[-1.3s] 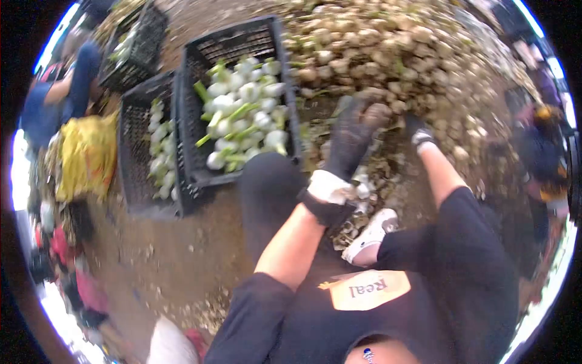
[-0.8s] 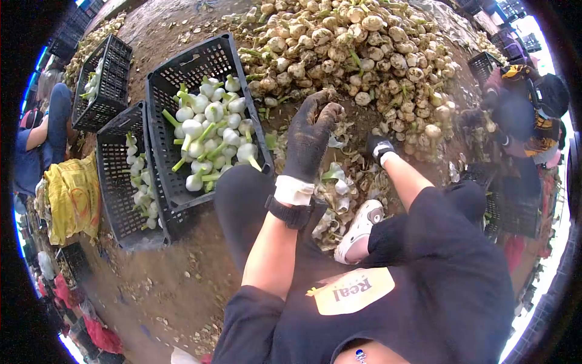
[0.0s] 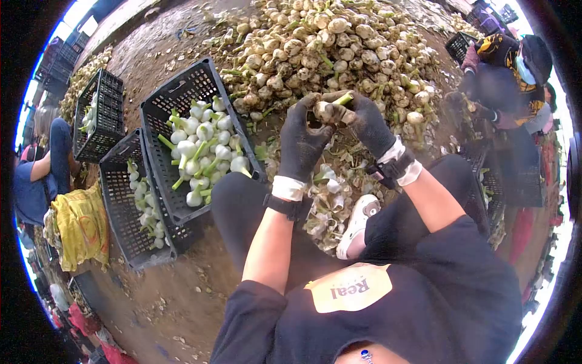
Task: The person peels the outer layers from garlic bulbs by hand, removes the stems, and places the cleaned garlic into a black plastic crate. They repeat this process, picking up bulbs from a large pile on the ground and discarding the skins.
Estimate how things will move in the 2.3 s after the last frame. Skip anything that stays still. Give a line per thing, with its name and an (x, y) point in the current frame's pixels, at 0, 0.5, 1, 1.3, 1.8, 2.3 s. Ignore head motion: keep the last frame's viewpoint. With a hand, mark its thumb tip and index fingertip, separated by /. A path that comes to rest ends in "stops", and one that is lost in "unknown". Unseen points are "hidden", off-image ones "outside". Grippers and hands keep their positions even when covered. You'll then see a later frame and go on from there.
left hand: (326, 123)/(311, 97) (311, 114)/(305, 98) (332, 121)/(312, 98) (323, 125)/(305, 100) (318, 119)/(306, 95) (323, 119)/(309, 96)
right hand: (324, 107)/(321, 106) (332, 111)/(322, 108) (340, 103)/(331, 92) (335, 104)/(326, 89) (333, 103)/(334, 103) (331, 107)/(334, 105)

